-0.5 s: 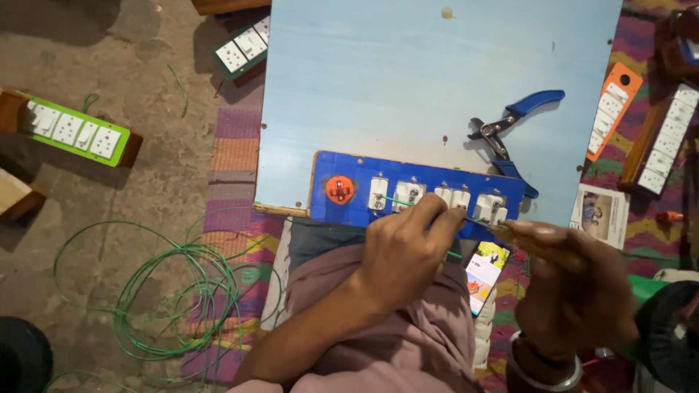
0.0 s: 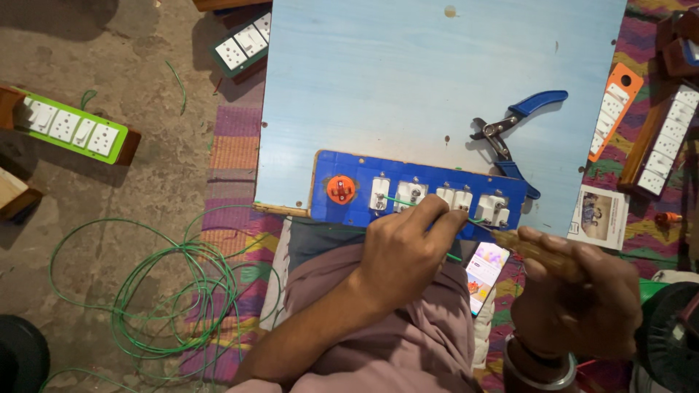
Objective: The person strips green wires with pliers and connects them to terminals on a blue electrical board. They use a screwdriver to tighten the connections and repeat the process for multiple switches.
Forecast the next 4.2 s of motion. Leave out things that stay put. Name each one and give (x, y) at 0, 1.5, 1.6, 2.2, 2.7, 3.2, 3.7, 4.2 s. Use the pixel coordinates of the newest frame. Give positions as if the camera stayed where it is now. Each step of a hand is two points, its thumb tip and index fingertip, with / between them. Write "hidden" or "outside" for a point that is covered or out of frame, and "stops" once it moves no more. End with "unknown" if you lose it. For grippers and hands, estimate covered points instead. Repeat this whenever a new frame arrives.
yellow-handled screwdriver: (531, 249) (505, 245) (518, 255) (500, 164) (488, 104) (383, 154) stops
short green wire piece: (451, 257) hidden hidden hidden (412, 256) (379, 258) (354, 259) (408, 227)
left hand: (452, 226)/(460, 213) (456, 227)/(463, 214) (453, 228)/(462, 218) (461, 229)/(474, 216) (413, 260)/(415, 250) (402, 261)/(403, 263) (401, 318)/(406, 300) (384, 245)/(399, 222)
right hand: (536, 258)/(582, 251) (522, 247)/(532, 235) (518, 263)/(516, 241) (568, 251)/(528, 264) (534, 73)/(513, 84) (435, 274)/(425, 260) (438, 292)/(436, 304) (450, 221)/(460, 214)

